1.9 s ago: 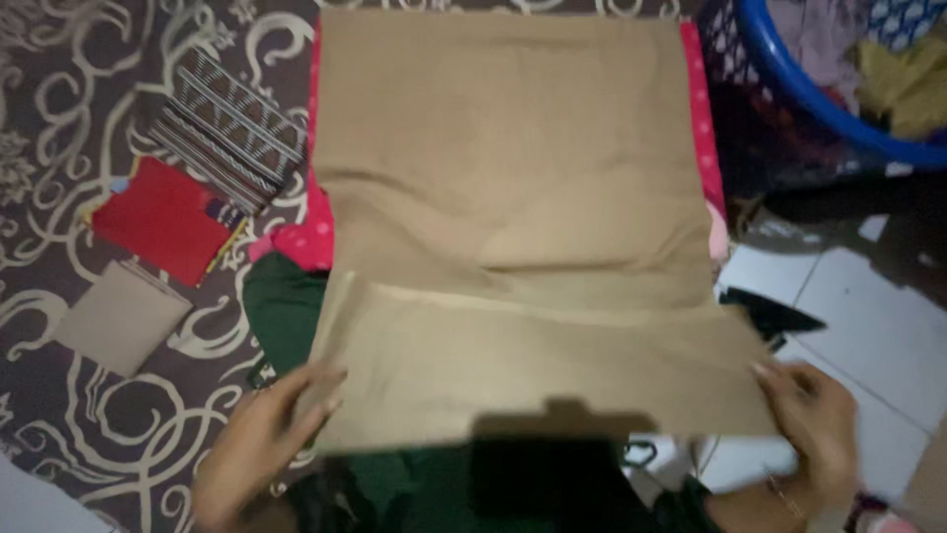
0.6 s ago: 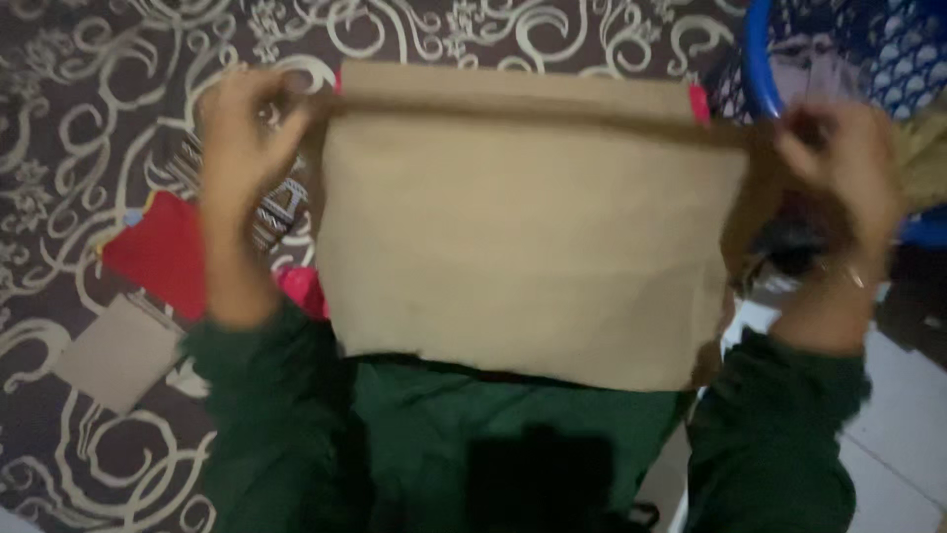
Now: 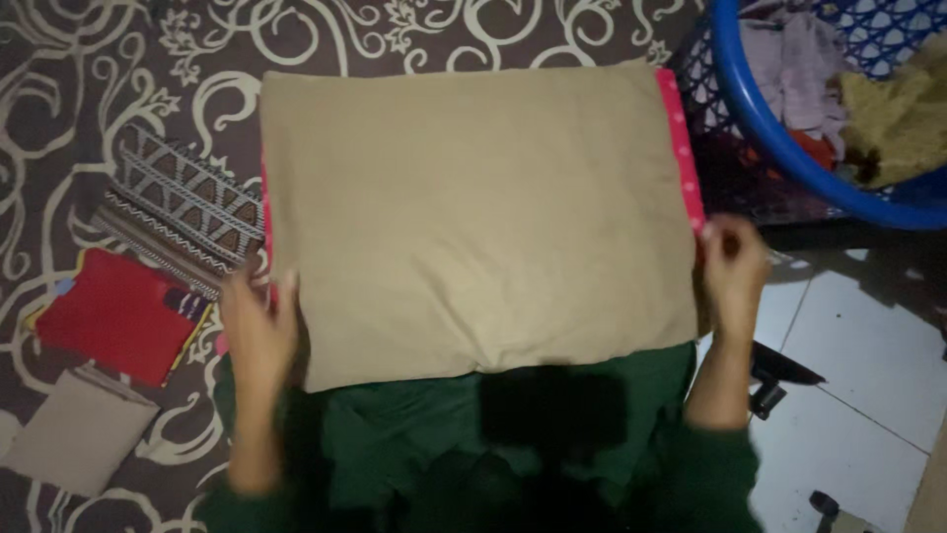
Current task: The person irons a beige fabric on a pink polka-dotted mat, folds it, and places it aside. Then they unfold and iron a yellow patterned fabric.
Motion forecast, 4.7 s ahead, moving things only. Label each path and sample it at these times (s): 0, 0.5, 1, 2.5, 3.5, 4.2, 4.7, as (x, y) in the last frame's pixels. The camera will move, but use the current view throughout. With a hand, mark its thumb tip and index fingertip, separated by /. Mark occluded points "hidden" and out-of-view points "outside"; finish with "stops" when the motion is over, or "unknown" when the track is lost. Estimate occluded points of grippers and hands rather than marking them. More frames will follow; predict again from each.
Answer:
beige fabric: (481, 225) (506, 234) (518, 339) (502, 312) (495, 281) (498, 304) (506, 306)
left hand: (293, 280)/(251, 261) (334, 344)/(316, 343) outside (315, 343)/(286, 342) (299, 112)/(277, 77) (382, 346)/(373, 289) (333, 328)/(324, 317)
right hand: (709, 226)/(714, 221) (698, 298)/(703, 298) (791, 478)/(796, 462) (696, 282)/(706, 281) (663, 109)/(665, 101) (635, 301)/(628, 264) (707, 268)/(705, 256)

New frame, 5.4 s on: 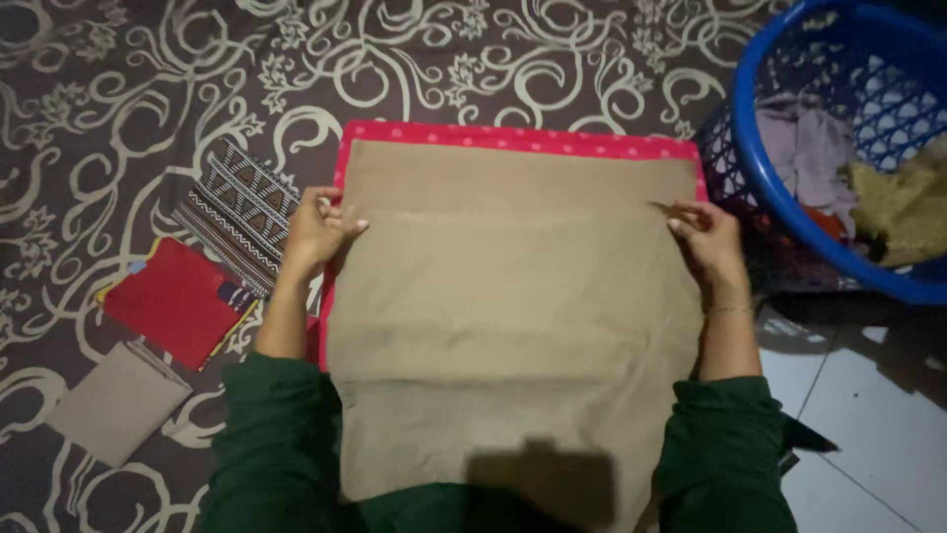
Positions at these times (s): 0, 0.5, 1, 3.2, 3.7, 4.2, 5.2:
beige fabric: (515, 318) (500, 280) (515, 302) (485, 179) (517, 258) (494, 356) (508, 392)
left hand: (364, 226)/(337, 195) (303, 106)/(278, 70) (355, 146)/(328, 122) outside (147, 344)/(161, 330) (219, 394)/(226, 382) outside
right hand: (673, 225)/(675, 208) (713, 150)/(721, 151) (671, 169)/(683, 168) (922, 4)/outside (895, 329)/(890, 334) (786, 319)/(790, 327) outside

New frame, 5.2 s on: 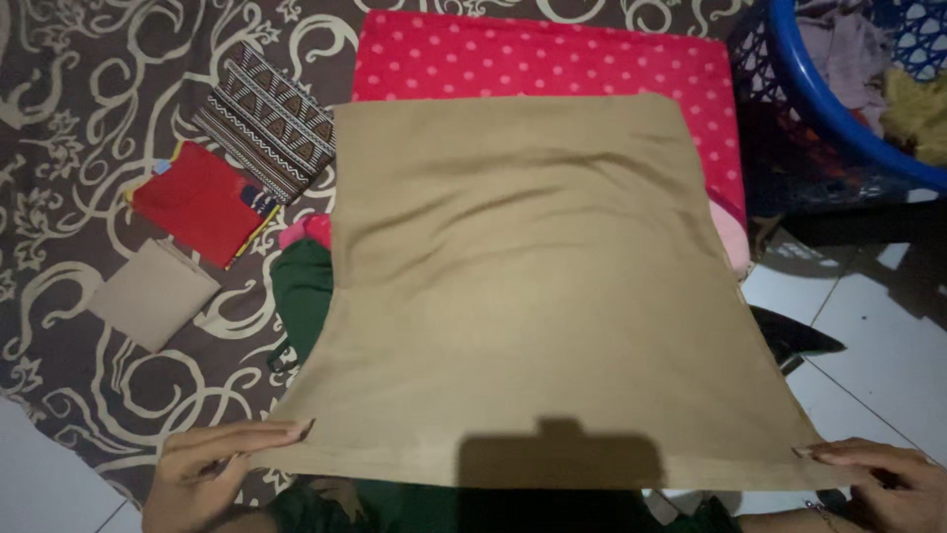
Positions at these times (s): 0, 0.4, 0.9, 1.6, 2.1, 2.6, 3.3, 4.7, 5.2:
beige fabric: (525, 296) (513, 286) (502, 277) (530, 213) (545, 186) (517, 249) (513, 211) (529, 190) (527, 213)
left hand: (247, 457)/(282, 431) (332, 474)/(335, 458) (348, 134)/(322, 137) (201, 1)/outside outside (220, 103)/(179, 79) (368, 36)/(361, 32) (358, 250)/(327, 247) (350, 268)/(305, 243)
right hand: (830, 461)/(815, 450) (755, 426)/(741, 403) (654, 119)/(671, 118) (899, 63)/(940, 47) outside outside (700, 67)/(698, 59) (707, 270)/(716, 281) (718, 294)/(722, 303)

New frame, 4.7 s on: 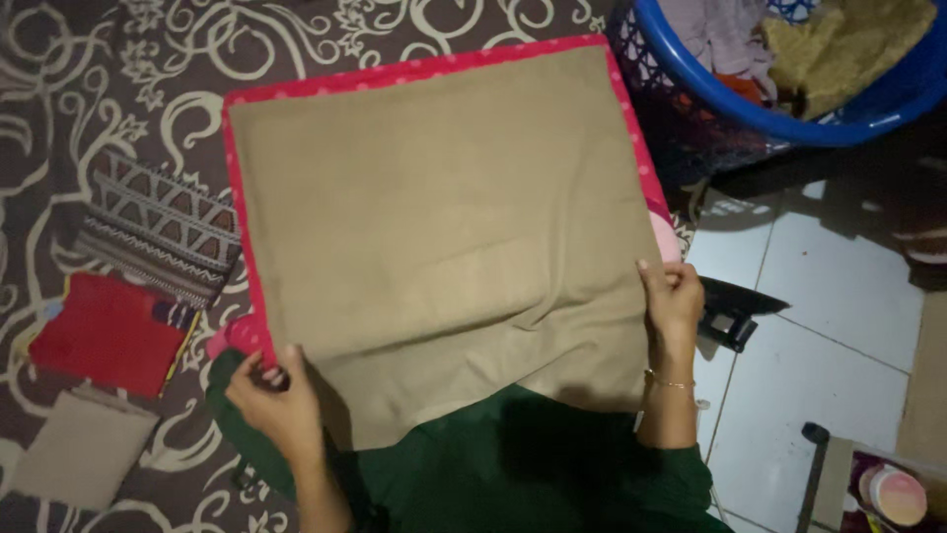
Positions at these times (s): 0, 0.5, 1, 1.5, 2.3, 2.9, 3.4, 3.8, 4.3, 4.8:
beige fabric: (451, 244) (458, 265) (444, 255) stops
black clothes iron: (732, 311) (732, 311) (732, 311) (725, 314) (487, 182) (494, 252) (455, 290) (386, 136) (398, 297) (328, 181)
left hand: (294, 354)/(261, 360) (293, 371)/(238, 359) (489, 311)/(464, 274) (404, 317)/(386, 295) (305, 365)/(268, 358) (296, 374)/(266, 365) (295, 373)/(263, 363) (296, 375)/(263, 366) (301, 380)/(236, 373) (297, 381)/(234, 372)
right hand: (648, 267)/(659, 274) (666, 285)/(672, 292) (728, 340)/(773, 360) (735, 307)/(758, 312) (447, 202)/(468, 159) (471, 262)/(485, 235) (440, 318)/(445, 279) (343, 146)/(365, 99) (377, 318)/(384, 284) (295, 213)/(316, 171)

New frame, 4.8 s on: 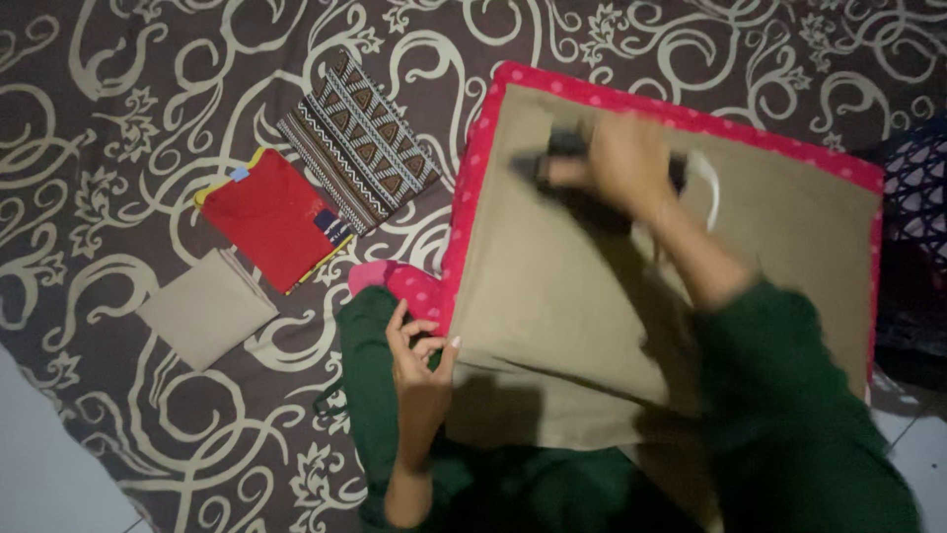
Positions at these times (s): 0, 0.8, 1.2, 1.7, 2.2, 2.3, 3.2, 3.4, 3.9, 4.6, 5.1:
black clothes iron: (592, 169) (574, 145) (696, 314) (733, 278) (774, 207) (855, 237) (760, 176) (861, 252) (609, 282) (822, 352) (576, 340)
left hand: (456, 339)/(406, 299) (453, 318)/(410, 272) (553, 178)/(551, 128) (527, 168)/(526, 132) (521, 158)/(513, 114) (520, 158)/(511, 115) (517, 156)/(509, 111) (517, 157)/(507, 113) (507, 140)/(506, 106) (489, 250)/(484, 207) (430, 245)/(429, 220)
right hand: (544, 182)/(584, 151) (517, 158)/(560, 127) (659, 286)/(705, 290) (684, 251)/(723, 246) (747, 176)/(786, 183) (825, 190)/(884, 206) (730, 142)/(769, 155) (857, 190)/(920, 211) (562, 262)/(597, 249) (781, 315)/(821, 308) (517, 336)/(552, 314)

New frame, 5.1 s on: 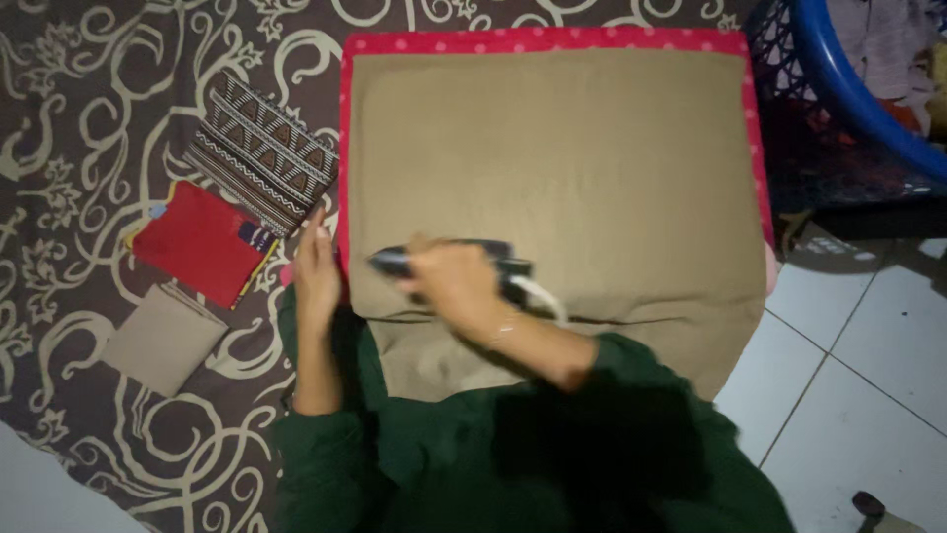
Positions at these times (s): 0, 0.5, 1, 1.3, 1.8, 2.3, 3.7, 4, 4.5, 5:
beige fabric: (555, 222) (555, 222) (555, 222) (555, 222) (555, 222) (555, 222) (548, 238) (564, 244) (552, 256) (545, 137)
black clothes iron: (448, 269) (742, 233) (452, 180) (619, 154) (709, 205) (797, 231) (837, 355) stops
left hand: (321, 229)/(320, 208) (426, 226)/(401, 187) (420, 214)/(369, 184) (423, 219)/(384, 183) (493, 208)/(456, 168) (565, 227)/(559, 182) (408, 421)/(408, 403) (383, 428)/(383, 420) (344, 434)/(331, 396) (373, 107)/(369, 84)
right hand: (405, 284)/(432, 255) (707, 201)/(774, 200) (395, 186)/(430, 160) (578, 135)/(614, 134) (648, 185)/(695, 182) (743, 186)/(790, 200) (726, 386)/(739, 378) (773, 411)/(776, 394) (869, 389)/(860, 388) (795, 66)/(794, 63)

